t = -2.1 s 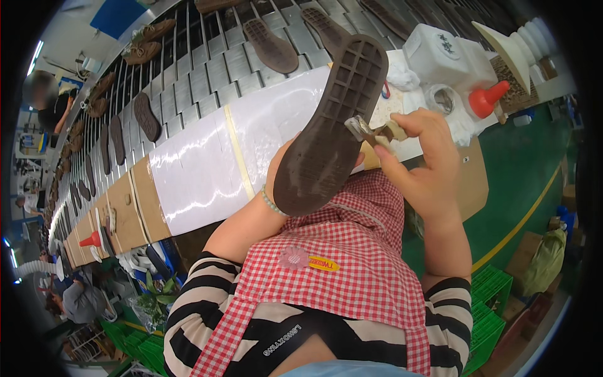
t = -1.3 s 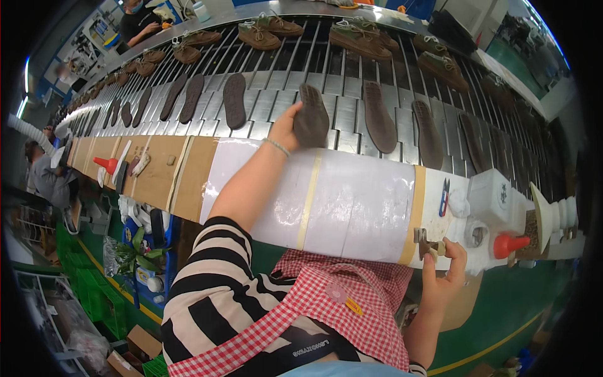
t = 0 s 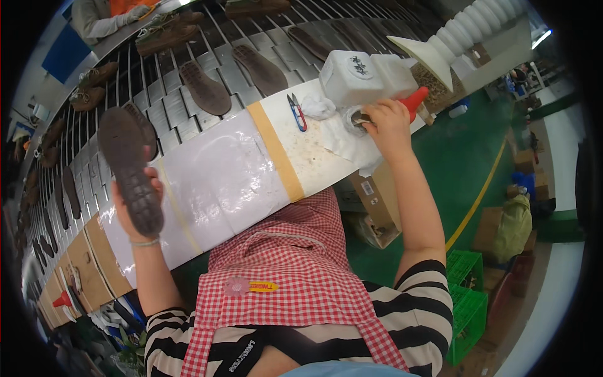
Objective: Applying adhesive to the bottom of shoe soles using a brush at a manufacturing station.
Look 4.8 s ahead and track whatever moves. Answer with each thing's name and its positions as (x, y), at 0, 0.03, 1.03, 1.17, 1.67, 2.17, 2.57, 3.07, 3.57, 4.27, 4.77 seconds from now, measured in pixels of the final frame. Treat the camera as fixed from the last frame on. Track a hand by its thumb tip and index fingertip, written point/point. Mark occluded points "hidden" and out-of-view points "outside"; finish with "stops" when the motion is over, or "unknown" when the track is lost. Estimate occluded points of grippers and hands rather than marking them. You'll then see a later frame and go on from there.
small adhesive brush: (364, 118) (362, 118) (261, 169) (256, 187) (243, 236) (256, 231) (267, 226) (269, 211) (285, 175) (308, 136) (365, 117)
brown rubber shoe sole: (131, 171) (139, 171) (257, 183) (256, 181) (249, 171) (262, 179) (244, 164) (249, 165) (252, 171) (253, 182) (207, 178)
left hand: (116, 179)/(138, 149) (126, 178)/(149, 151) (238, 187)/(268, 176) (236, 184)/(267, 176) (229, 174)/(257, 159) (248, 175)/(275, 170) (227, 163)/(258, 147) (231, 166)/(263, 151) (235, 177)/(263, 163) (236, 184)/(270, 176) (164, 165)/(192, 142)
right hand: (369, 124)/(368, 108) (368, 124)/(368, 108) (290, 176)/(269, 156) (283, 192)/(264, 174) (267, 238)/(247, 224) (283, 243)/(263, 240) (281, 239)/(276, 206) (285, 222)/(285, 196) (299, 186)/(305, 158) (321, 146)/(323, 118) (372, 121)/(376, 104)

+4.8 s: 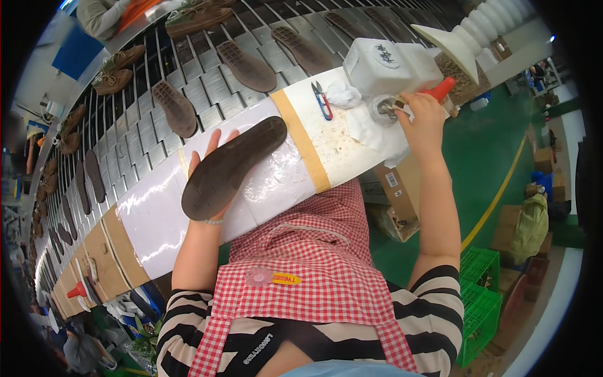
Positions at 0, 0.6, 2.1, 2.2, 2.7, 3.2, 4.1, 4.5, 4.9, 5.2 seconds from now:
small adhesive brush: (394, 107) (398, 112) (272, 218) (278, 228) (291, 207) (289, 201) (312, 162) (339, 146) (326, 149) (325, 156)
brown rubber shoe sole: (233, 167) (261, 163) (277, 168) (279, 166) (268, 152) (265, 152) (280, 160) (246, 164) (204, 155) (180, 142)
left hand: (188, 152)/(218, 130) (230, 151)/(267, 137) (257, 156)/(283, 144) (263, 151)/(289, 139) (249, 141)/(275, 124) (242, 147)/(273, 124) (273, 157)/(294, 139) (217, 153)/(251, 138) (189, 151)/(202, 129) (154, 143)/(173, 121)
right hand: (400, 111)/(404, 94) (400, 123)/(405, 99) (298, 218)/(275, 208) (305, 227)/(280, 218) (311, 220)/(297, 197) (304, 209)/(308, 182) (322, 175)/(332, 147) (346, 158)/(360, 129) (335, 160)/(345, 131) (335, 167)/(342, 139)

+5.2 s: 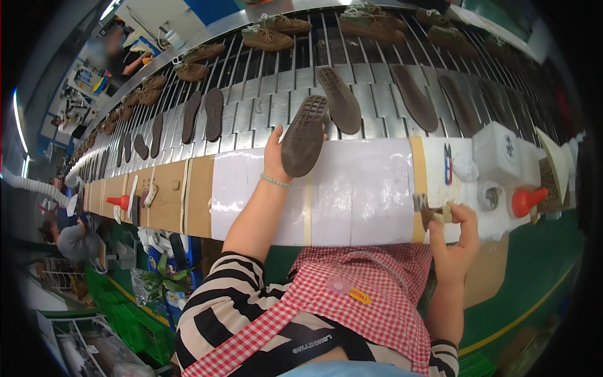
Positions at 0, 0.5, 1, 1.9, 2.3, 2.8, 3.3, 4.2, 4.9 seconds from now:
small adhesive brush: (431, 213) (443, 215) (513, 221) (493, 194) (464, 198) (397, 210) (362, 247) (389, 246) (398, 231)
brown rubber shoe sole: (304, 136) (304, 112) stops
brown rubber shoe sole: (214, 114) (210, 119) (226, 95) (343, 182) (378, 202) (391, 208) (384, 201) (383, 199) (389, 202)
left hand: (281, 124)/(308, 114) (229, 114)/(218, 107) (212, 115)/(230, 99) (323, 169)/(352, 174) (361, 187)/(387, 192) (372, 201)/(398, 207) (369, 192)/(391, 195) (369, 184)/(400, 186) (371, 190)/(403, 193)
right hand: (432, 226)/(450, 206) (442, 230)/(457, 207) (513, 233)/(526, 217) (496, 199)/(504, 189) (468, 214)/(481, 190) (412, 223)/(410, 201) (379, 257)/(372, 242) (396, 261)/(407, 235) (397, 250)/(413, 231)

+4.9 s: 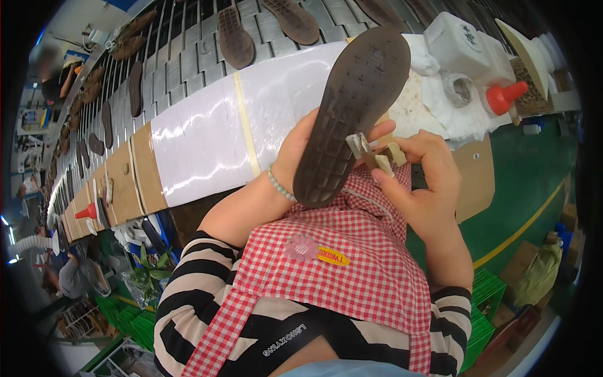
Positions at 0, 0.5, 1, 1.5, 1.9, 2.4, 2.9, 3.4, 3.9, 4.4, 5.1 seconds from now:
small adhesive brush: (374, 155) (396, 132) (412, 122) (485, 95) (471, 96) (490, 108) (333, 134) (320, 161) (324, 187) (338, 173) (354, 155)
brown rubber shoe sole: (351, 116) (356, 120) (356, 126) (291, 54) (273, 103) (304, 120) (340, 98) (344, 103) (345, 111) (354, 117) (334, 94)
left hand: (326, 104)/(372, 102) (329, 110)/(371, 106) (331, 116)/(370, 115) (265, 66)/(291, 42) (226, 87)/(256, 77) (264, 101)/(319, 100) (321, 87)/(354, 75) (324, 88)/(353, 72) (338, 92)/(369, 91) (335, 98)/(369, 96) (312, 78)/(355, 71)
right hand: (377, 180)/(394, 152) (397, 152)/(418, 127) (418, 138)/(437, 116) (490, 102)/(503, 90) (474, 101)/(481, 87) (495, 116)/(501, 104) (357, 153)/(350, 122) (346, 174)/(335, 148) (355, 194)/(334, 177) (368, 178)/(351, 161) (368, 174)/(378, 139)

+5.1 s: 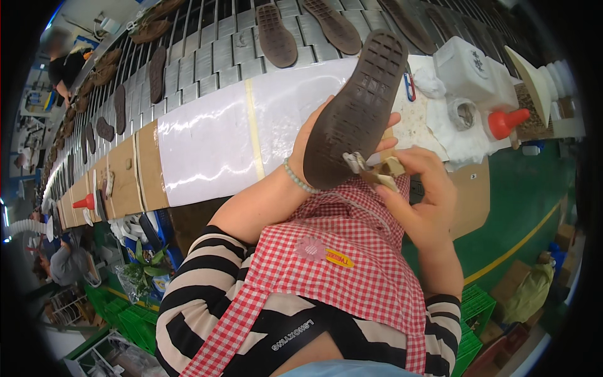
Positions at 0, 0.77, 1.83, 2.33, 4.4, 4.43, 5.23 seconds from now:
small adhesive brush: (371, 170) (391, 153) (449, 112) (429, 141) (488, 127) (487, 126) (478, 121)
brown rubber shoe sole: (355, 111) (361, 114) (348, 118) (244, 61) (241, 49) stops
brown rubber shoe sole: (156, 75) (156, 75) (156, 75) (156, 75) (201, 58) (206, 60) (338, 126)
left hand: (336, 94)/(376, 92) (343, 102)/(380, 96) (313, 98)/(365, 97) (217, 56)/(240, 40) (178, 65)/(216, 33) (186, 66)/(224, 36) (326, 124)/(354, 118)
right hand: (382, 189)/(395, 156) (400, 167)/(417, 144) (445, 126)/(467, 106) (433, 157)/(450, 132) (492, 137)/(500, 122) (489, 134)/(496, 119) (480, 138)/(491, 113)

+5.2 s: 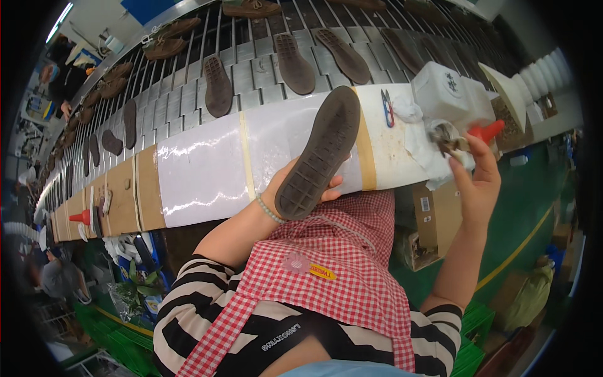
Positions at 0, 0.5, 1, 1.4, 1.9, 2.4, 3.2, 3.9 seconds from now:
small adhesive brush: (450, 144) (361, 154) (334, 195) (318, 218) (331, 216) (346, 208) (365, 188) (389, 173)
brown rubber shoe sole: (320, 154) (338, 168) (340, 158) (335, 154) (348, 170) (334, 149) (341, 156) (341, 167)
left hand: (308, 153)/(334, 147) (318, 177)/(346, 172) (326, 162)/(349, 154) (330, 162)/(347, 153) (337, 164)/(364, 163) (324, 146)/(354, 146) (325, 158)/(361, 156) (321, 170)/(356, 173)
right hand: (452, 160)/(463, 136) (384, 172)/(378, 147) (357, 206)/(348, 185) (342, 225)/(330, 209) (351, 234)/(336, 230) (353, 225)/(365, 195) (371, 205)/(384, 179) (398, 185)/(413, 161)

